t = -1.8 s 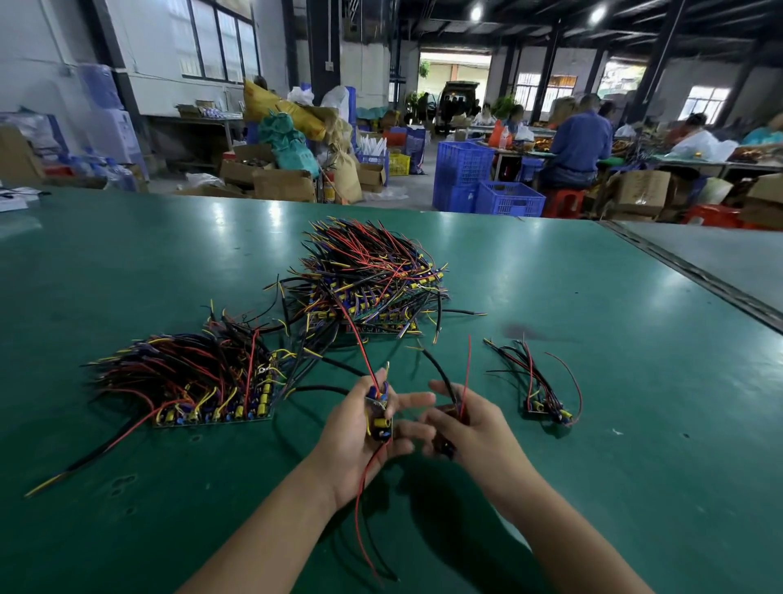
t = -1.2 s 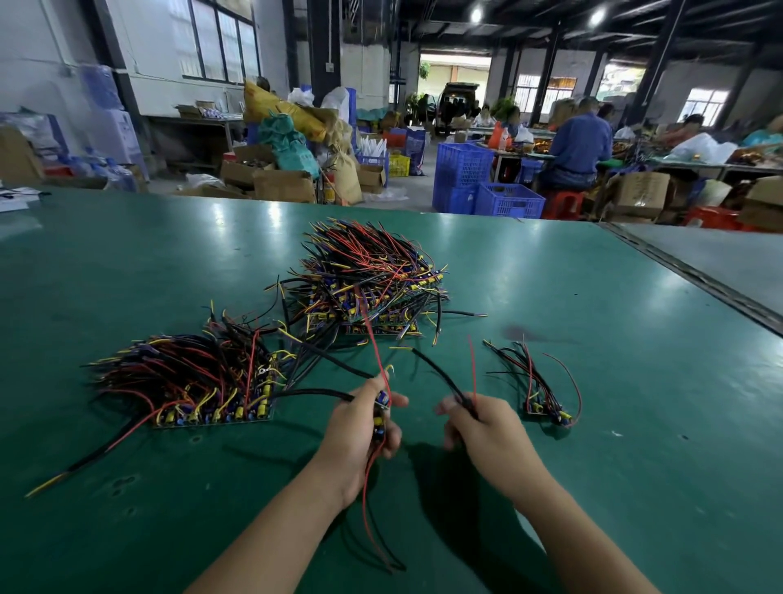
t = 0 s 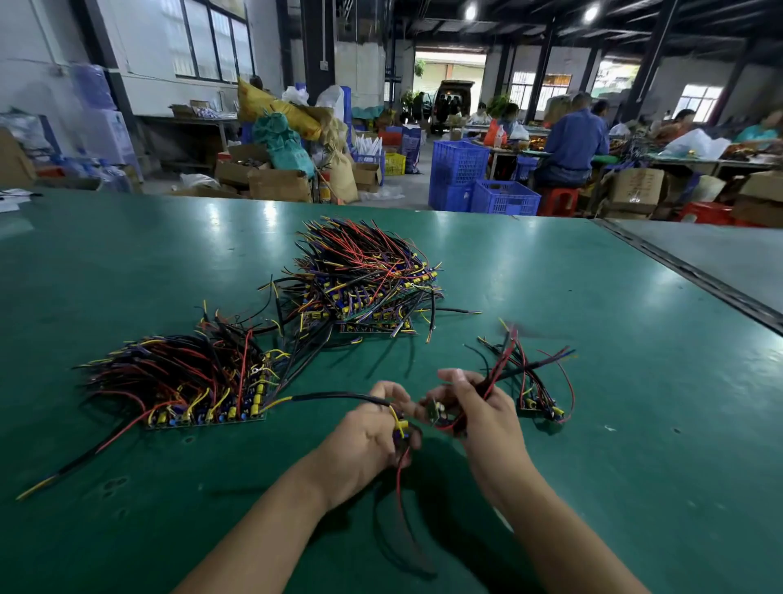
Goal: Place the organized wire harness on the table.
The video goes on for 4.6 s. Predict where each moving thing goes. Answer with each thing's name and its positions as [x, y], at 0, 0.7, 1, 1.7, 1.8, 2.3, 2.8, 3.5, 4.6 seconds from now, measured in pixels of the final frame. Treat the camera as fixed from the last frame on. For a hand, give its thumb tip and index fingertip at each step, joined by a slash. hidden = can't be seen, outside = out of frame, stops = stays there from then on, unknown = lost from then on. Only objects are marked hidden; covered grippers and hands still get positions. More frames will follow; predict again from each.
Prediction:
small bundle of wired circuit boards: [438, 412] [436, 412] [429, 416] [413, 441] [410, 445] [395, 437] [396, 407] [402, 417] [538, 352]
left hand: [392, 451]/[410, 405] [402, 396]/[410, 426] [408, 439]/[416, 465] [451, 435]/[444, 410] [444, 415]/[443, 422] [381, 366]/[394, 396] [359, 354]/[381, 380] [349, 351]/[349, 404] [397, 392]/[408, 397]
right hand: [450, 374]/[433, 381] [400, 419]/[411, 393] [392, 418]/[403, 414] [406, 447]/[390, 451] [394, 468]/[388, 468] [393, 418]/[372, 425] [420, 381]/[414, 407] [419, 406]/[416, 400] [554, 348]/[549, 339]

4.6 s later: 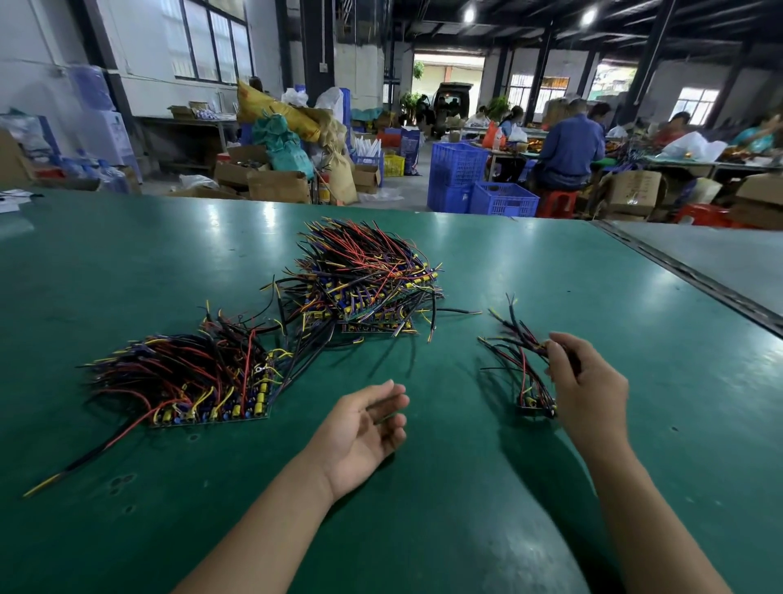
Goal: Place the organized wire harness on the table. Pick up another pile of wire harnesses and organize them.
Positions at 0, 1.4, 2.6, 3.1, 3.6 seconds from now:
small bundle of wired circuit boards: [538, 352] [535, 374] stops
large circuit board panel with wires: [198, 376] [198, 376] [191, 375] [203, 359] [220, 354]
left hand: [400, 390]/[410, 395] [291, 410]/[277, 402] [200, 372]/[146, 408] [175, 354]/[147, 363] [195, 360]/[190, 362]
right hand: [554, 347]/[549, 339] [447, 428]/[426, 404] [445, 418]/[438, 416] stops

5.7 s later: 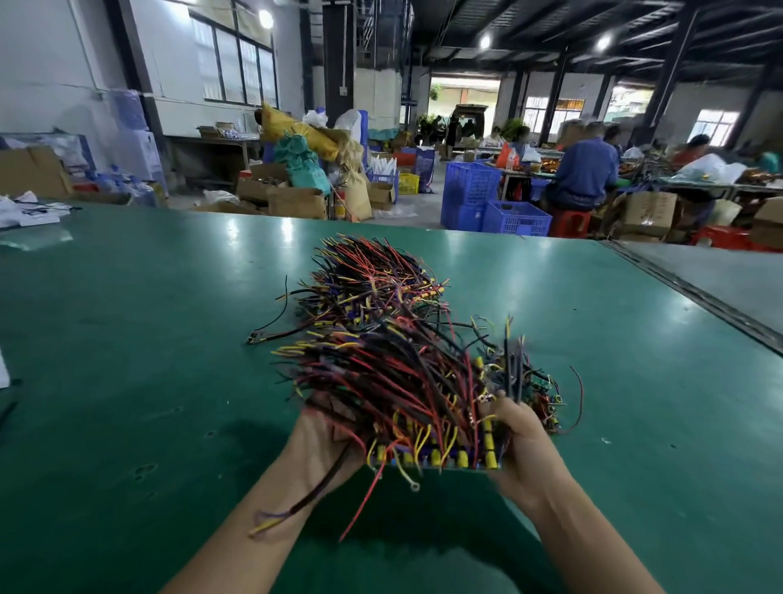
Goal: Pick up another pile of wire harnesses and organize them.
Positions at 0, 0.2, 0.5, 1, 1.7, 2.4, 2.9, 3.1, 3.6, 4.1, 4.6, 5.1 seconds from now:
large circuit board panel with wires: [404, 394] [398, 402] [403, 380] [392, 380] [393, 399] [394, 401] [398, 399] [395, 401] [393, 403] [394, 401] stops
right hand: [472, 416]/[449, 398] [466, 414]/[450, 417] [471, 403]/[460, 409] [452, 430]/[436, 405] [449, 389]/[429, 399] [449, 398]/[444, 400] [447, 395]/[439, 406] [443, 396]/[442, 410] [446, 397]/[455, 411] [448, 399]/[430, 402] [453, 393]/[428, 395] [459, 387]/[430, 386]

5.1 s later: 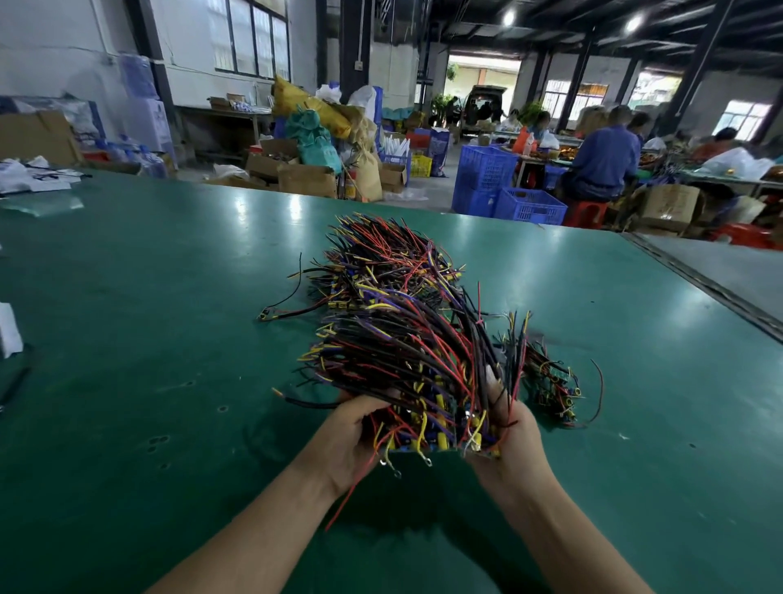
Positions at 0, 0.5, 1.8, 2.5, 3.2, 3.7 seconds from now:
large circuit board panel with wires: [410, 380] [385, 381] [255, 371] [252, 361] [262, 359] [261, 331]
circuit board section with wires: hidden [484, 389] [469, 368] [462, 364] [463, 368] [466, 375]
left hand: [396, 400]/[407, 394] [394, 392]/[403, 381] [238, 326]/[198, 299] [354, 341]/[304, 301] [319, 347]/[311, 333] [303, 377]/[300, 372]
right hand: [480, 375]/[449, 372] [490, 372]/[463, 365] [501, 359]/[467, 346] [484, 367]/[459, 352] [472, 380]/[465, 346] [495, 387]/[457, 353]

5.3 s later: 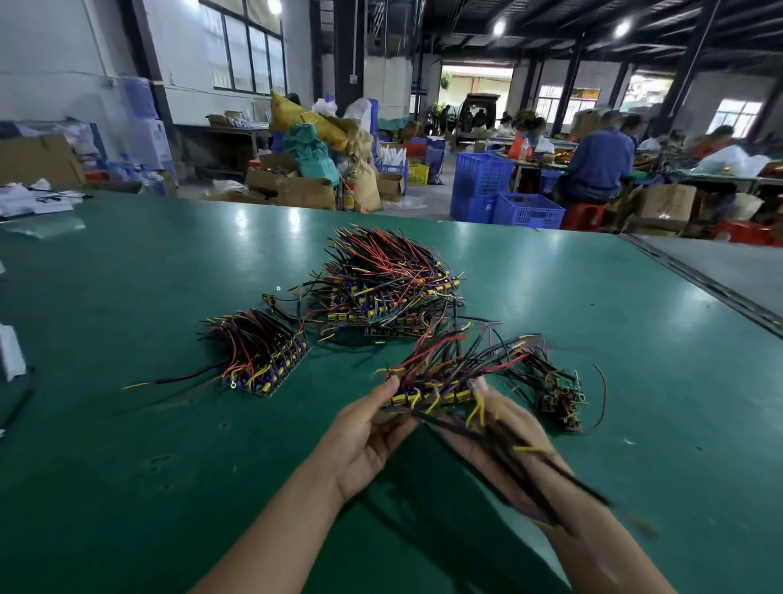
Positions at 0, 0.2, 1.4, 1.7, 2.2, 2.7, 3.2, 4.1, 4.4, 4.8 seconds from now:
circuit board section with wires: [438, 387] [416, 382] [416, 410] [411, 421] [415, 424] [413, 427] [418, 422] [408, 442] [406, 456] [406, 456]
narrow circuit board strip with wires: hidden hidden hidden hidden hidden hidden [367, 414] [367, 382] [376, 372] [384, 374]
left hand: [393, 379]/[401, 387] [380, 365]/[391, 372] [366, 367]/[366, 397] [361, 356]/[370, 394] [372, 367]/[362, 414] [373, 383]/[394, 398] [372, 374]/[378, 390] [376, 380]/[369, 371] [371, 358]/[380, 363] [373, 356]/[388, 368]

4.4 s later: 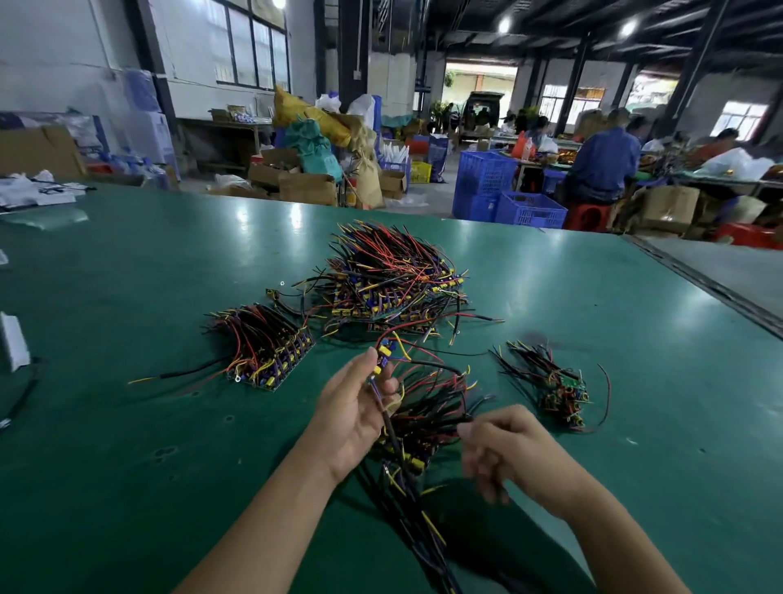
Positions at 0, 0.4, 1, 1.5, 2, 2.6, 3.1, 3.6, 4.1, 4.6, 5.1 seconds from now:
narrow circuit board strip with wires: [382, 367] [390, 370] [435, 404] [442, 409] [442, 418] [448, 396] [449, 409] [457, 406] [460, 406] [501, 407] [507, 427]
left hand: [378, 354]/[385, 359] [379, 352]/[393, 363] [429, 377]/[435, 406] [445, 406]/[439, 403] [440, 410]/[443, 415] [418, 391]/[431, 392] [419, 390]/[435, 402] [407, 377]/[433, 377] [448, 415]/[446, 404] [505, 467]/[479, 398] [469, 450]/[475, 416]
right hand: [454, 431]/[461, 459] [454, 420]/[443, 378] [459, 393]/[441, 408] [449, 406]/[445, 417] [452, 420]/[442, 426] [479, 397]/[464, 390] [469, 394]/[446, 396] [464, 419]/[444, 388] [449, 400]/[438, 377] [494, 370]/[504, 362] [525, 371]/[512, 373]

